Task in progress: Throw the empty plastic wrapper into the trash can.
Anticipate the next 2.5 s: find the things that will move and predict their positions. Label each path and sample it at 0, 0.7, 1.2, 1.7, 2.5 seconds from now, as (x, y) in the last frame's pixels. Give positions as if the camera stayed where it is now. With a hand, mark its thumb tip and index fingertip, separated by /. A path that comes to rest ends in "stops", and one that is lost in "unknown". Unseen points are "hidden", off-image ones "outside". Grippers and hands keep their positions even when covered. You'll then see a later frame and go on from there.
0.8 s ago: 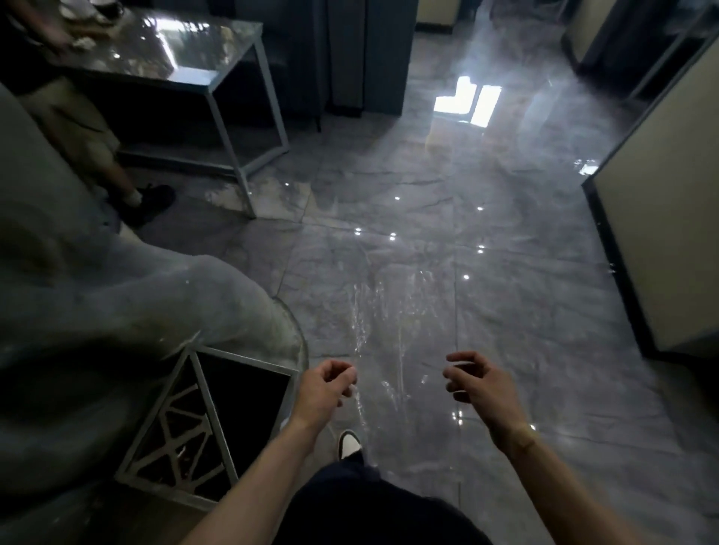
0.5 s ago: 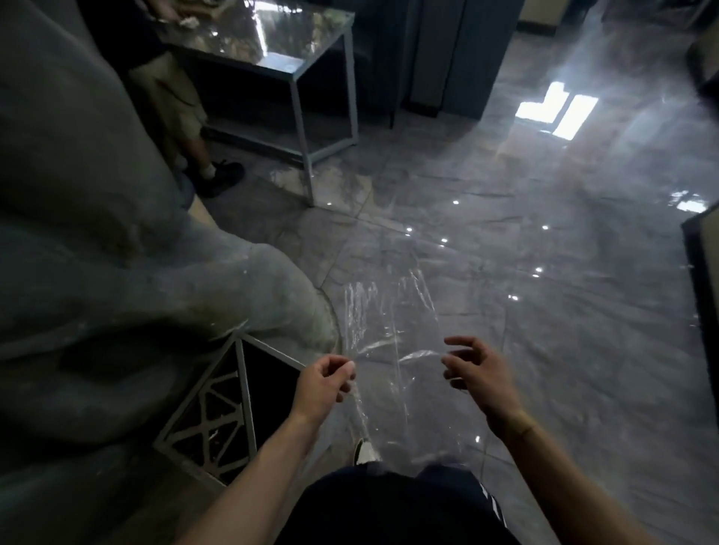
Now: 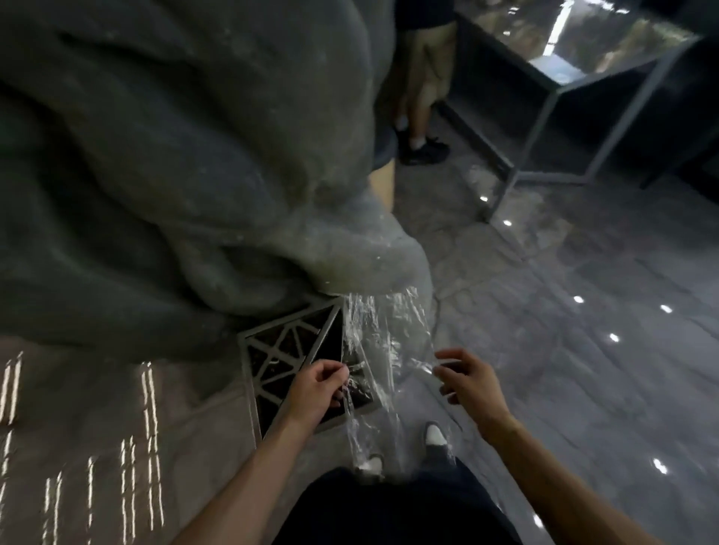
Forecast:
clear plastic wrapper: (388, 373) (356, 424) (327, 416) (315, 421) (330, 406)
left hand: (345, 371)/(347, 372) (316, 450)/(315, 451) (296, 432)/(291, 434) (294, 442)/(289, 414) (297, 424)/(302, 416)
right hand: (438, 370)/(437, 359) (394, 396)/(371, 384) (351, 397)/(342, 389) (344, 393)/(342, 398) (365, 390)/(363, 392)

